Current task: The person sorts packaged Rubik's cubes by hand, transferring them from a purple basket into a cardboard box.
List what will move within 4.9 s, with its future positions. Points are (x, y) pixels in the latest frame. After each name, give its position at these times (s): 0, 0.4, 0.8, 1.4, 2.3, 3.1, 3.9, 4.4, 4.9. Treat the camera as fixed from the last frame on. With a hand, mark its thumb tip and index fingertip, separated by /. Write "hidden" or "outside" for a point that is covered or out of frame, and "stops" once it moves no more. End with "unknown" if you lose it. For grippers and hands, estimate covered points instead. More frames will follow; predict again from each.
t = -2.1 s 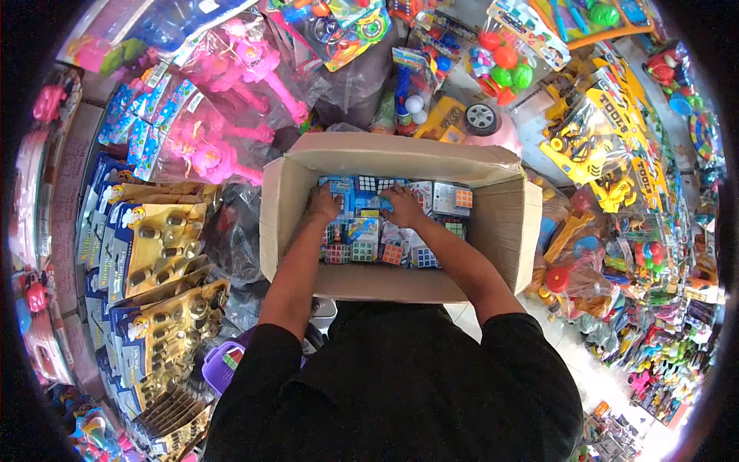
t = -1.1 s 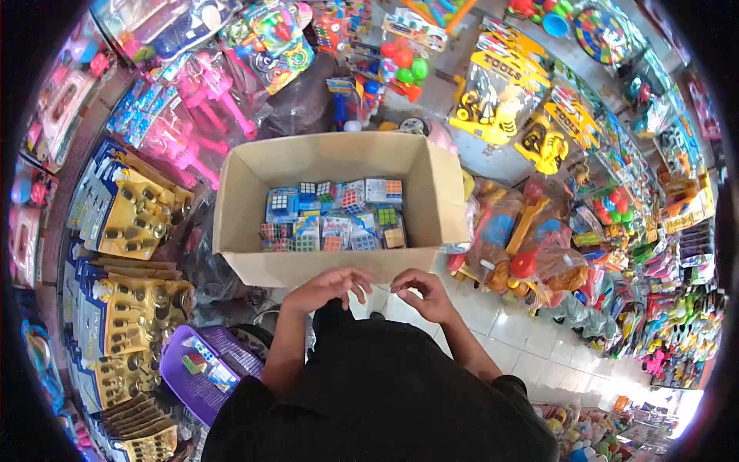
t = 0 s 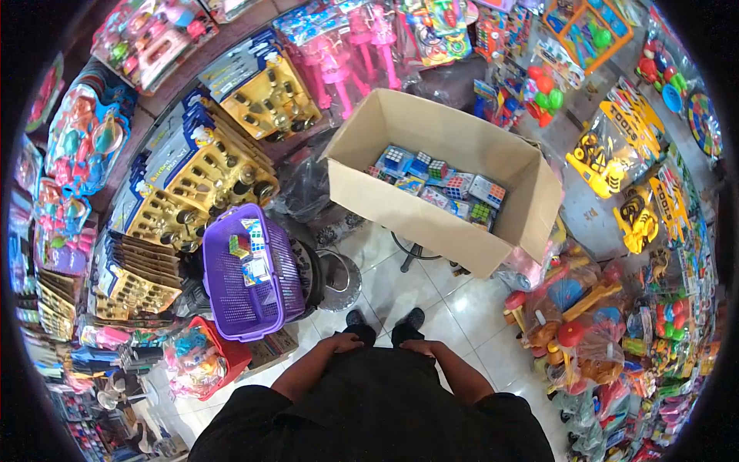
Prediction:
Magic Cube blister pack with orange cube face: hidden (272, 296) (272, 296) (276, 292) (231, 281) (209, 285) (201, 291) stops
small wrapped cube with blue face: hidden (284, 310) (284, 310) (284, 310) (284, 310) (282, 307) (235, 300) (209, 295) (208, 298)
left hand: (365, 345)/(358, 340) (313, 324)/(326, 323) (247, 298)/(246, 292) (269, 304)/(271, 294) (221, 289)/(226, 279) (208, 292)/(213, 287) (200, 297)/(206, 292) (206, 308)/(207, 291) (202, 307)/(202, 291)
right hand: (396, 348)/(395, 349) (367, 317)/(368, 313) (249, 288)/(250, 284) (278, 299)/(281, 284) (237, 289)/(241, 281) (277, 313)/(282, 299) (235, 300)/(235, 288) (209, 294)/(214, 287) (210, 297)/(215, 292)

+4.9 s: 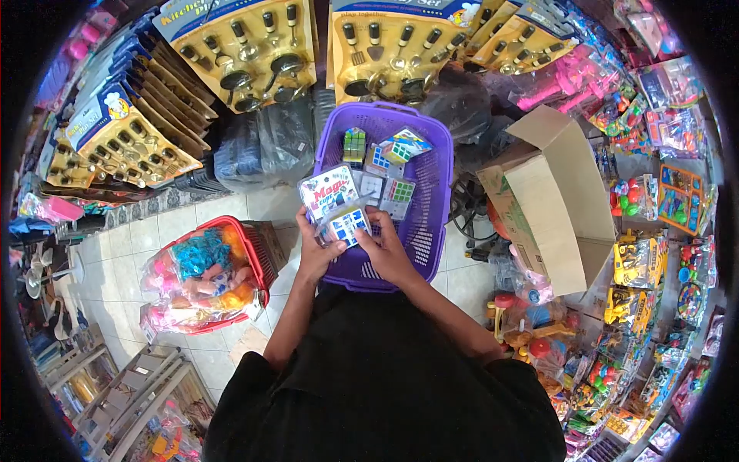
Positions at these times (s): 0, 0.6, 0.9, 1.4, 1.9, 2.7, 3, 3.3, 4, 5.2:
Magic Cube blister pack with orange cube face: (330, 199) (316, 199) (318, 197) (336, 197) (418, 197) (555, 282) (569, 277) (581, 248) (597, 175) (582, 171)
small wrapped cube with blue face: (348, 226) (325, 228) (328, 227) (354, 222) (440, 230) (555, 306) (569, 298) (581, 268) (603, 191) (588, 188)
Magic Cube blister pack with blue, red and green faces: (398, 198) (391, 204) (389, 221) (420, 198) (486, 228) (563, 315) (573, 307) (588, 284) (612, 207) (556, 232)
left hand: (344, 242)/(311, 202) (316, 242)/(298, 205) (319, 239)/(300, 203) (346, 232)/(318, 204) (437, 238)/(406, 198) (549, 312)/(551, 279) (567, 298)/(567, 272) (577, 271)/(578, 244) (601, 203)/(594, 174) (587, 187)/(574, 167)
right hand: (359, 228)/(363, 220) (394, 199)/(401, 175) (388, 220)/(401, 210) (423, 218)/(446, 203) (474, 279)/(499, 253) (558, 336)/(551, 319) (569, 327)/(562, 309) (584, 304)/(577, 284) (612, 222)/(616, 213) (551, 246)/(556, 228)

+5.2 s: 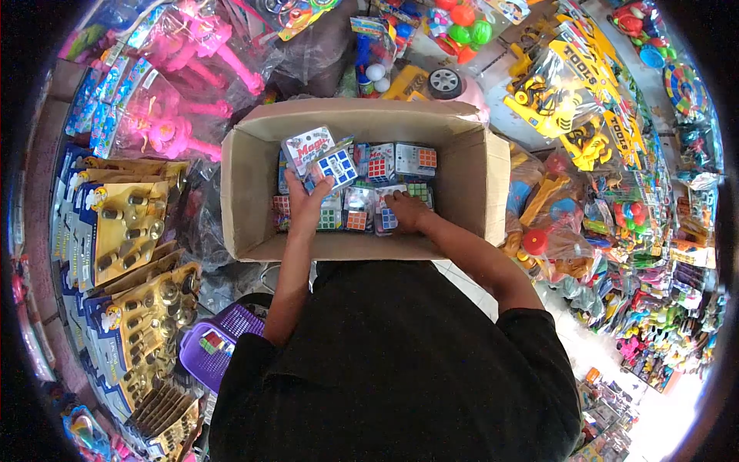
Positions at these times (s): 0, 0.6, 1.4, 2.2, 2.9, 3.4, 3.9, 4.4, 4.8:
Magic Cube blister pack with orange cube face: (311, 156) (321, 156) (304, 165) (329, 191) (332, 208) (340, 230) (340, 230) (340, 230) hidden
small wrapped cube with blue face: (336, 169) (346, 170) (373, 182) (359, 218) (366, 221) (366, 221) (366, 221) (366, 221) hidden
left hand: (328, 178)/(301, 161) (339, 180)/(313, 163) (311, 172)/(297, 167) (325, 201)/(312, 189) (327, 215)/(312, 208) (380, 226)/(373, 223) (384, 313)/(370, 304) (362, 358)/(352, 352) (319, 424)/(319, 408)
right hand: (397, 235)/(389, 199) (393, 217)/(388, 192) (374, 200)/(379, 173) (366, 220)/(367, 199) (400, 245)/(411, 229) (406, 291)/(408, 272) (418, 319)/(415, 320) (395, 328)/(395, 320) (347, 356)/(346, 341)

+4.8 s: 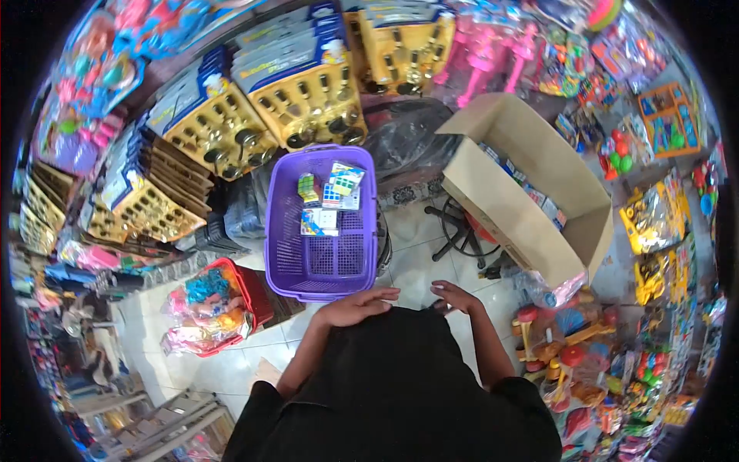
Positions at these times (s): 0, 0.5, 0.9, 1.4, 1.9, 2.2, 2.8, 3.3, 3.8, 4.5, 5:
blue-yellow carded cube with white face: (320, 222) (320, 222) (319, 221) (326, 226) (328, 233) (326, 225) (329, 228) (307, 232) (295, 230) (367, 233) (470, 273)
blue-yellow carded cube with yellow and green faces: (345, 179) (345, 179) (345, 179) (345, 179) (345, 179) (345, 179) (347, 177) (342, 179) (331, 182) (390, 252) (515, 295)
left hand: (388, 304)/(398, 293) (298, 234)/(303, 231) (322, 224)/(315, 223) (323, 235)/(318, 234) (325, 237)/(313, 237) (315, 219)/(314, 228) (311, 221)/(316, 229) (283, 232)/(299, 228) (272, 239)/(287, 232) (363, 258)/(366, 245) (479, 295)/(482, 287)
right hand: (432, 291)/(432, 286) (345, 234)/(348, 229) (323, 230)/(335, 217) (337, 231)/(349, 217) (333, 242)/(339, 242) (330, 225)/(338, 223) (351, 194)/(360, 185) (339, 197)/(360, 189) (330, 205)/(344, 194) (402, 272)/(396, 259) (513, 308)/(507, 291)

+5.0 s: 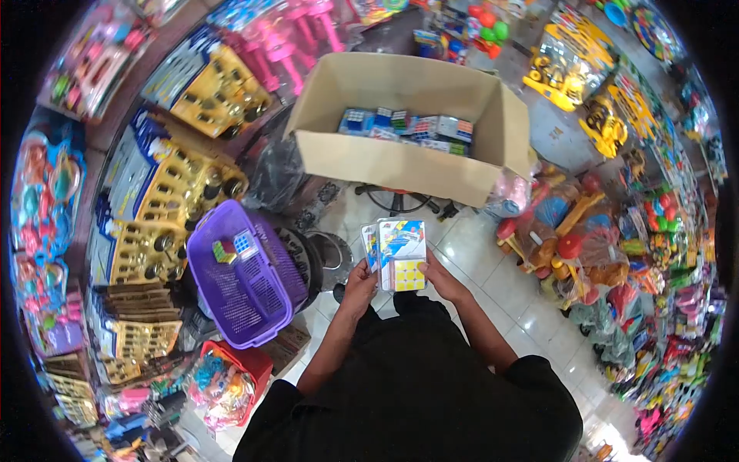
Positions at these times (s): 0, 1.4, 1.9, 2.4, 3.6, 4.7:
blue-yellow carded cube with white face: (372, 248) (398, 135) (374, 99) (354, 138) (347, 139) (344, 135)
blue-yellow carded cube with yellow and green faces: (403, 255) (421, 122) (388, 73) (395, 107) (411, 120) (459, 135)
left hand: (382, 268)/(383, 257) (408, 136)/(394, 116) (377, 77)/(369, 91) (355, 132)/(349, 124) (356, 115)/(350, 111) (331, 83)/(328, 81)
right hand: (419, 265)/(411, 248) (435, 136)/(434, 119) (391, 97)/(398, 77) (395, 126)/(404, 115) (407, 132)/(422, 126) (472, 150)/(469, 135)

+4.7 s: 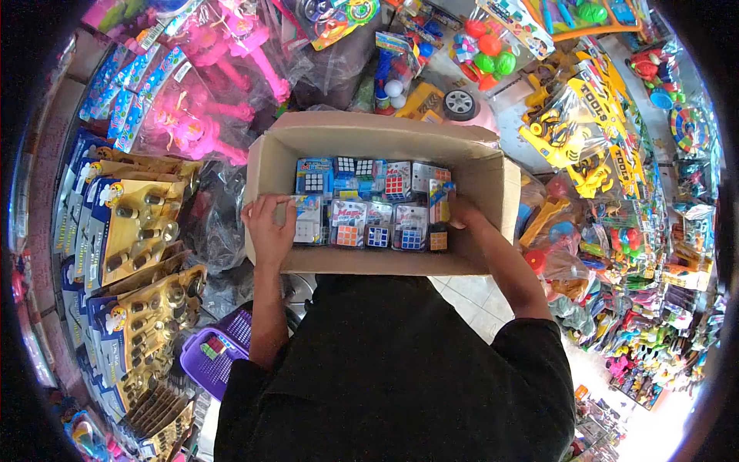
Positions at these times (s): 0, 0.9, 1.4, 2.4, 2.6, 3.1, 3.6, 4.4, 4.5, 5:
blue-yellow carded cube with yellow and green faces: (440, 202) (441, 211) (444, 235) (448, 233) (448, 233) (448, 233) hidden hidden hidden hidden
left hand: (291, 203)/(287, 201) (296, 206)/(291, 200) (324, 250)/(318, 245) (371, 336)/(365, 335) (368, 335)/(363, 334) (363, 380)/(356, 368) (251, 404)/(250, 400) (234, 337)/(236, 335) (236, 339)/(238, 337) (238, 367)/(237, 367)
right hand: (454, 224)/(451, 197) (444, 231)/(454, 201) (451, 254)/(454, 226) (406, 330)/(405, 320) (409, 338)/(406, 325) (377, 331)/(377, 320) (284, 395)/(283, 392) (244, 369)/(241, 347) (244, 370)/(243, 347) (233, 362)/(240, 347)

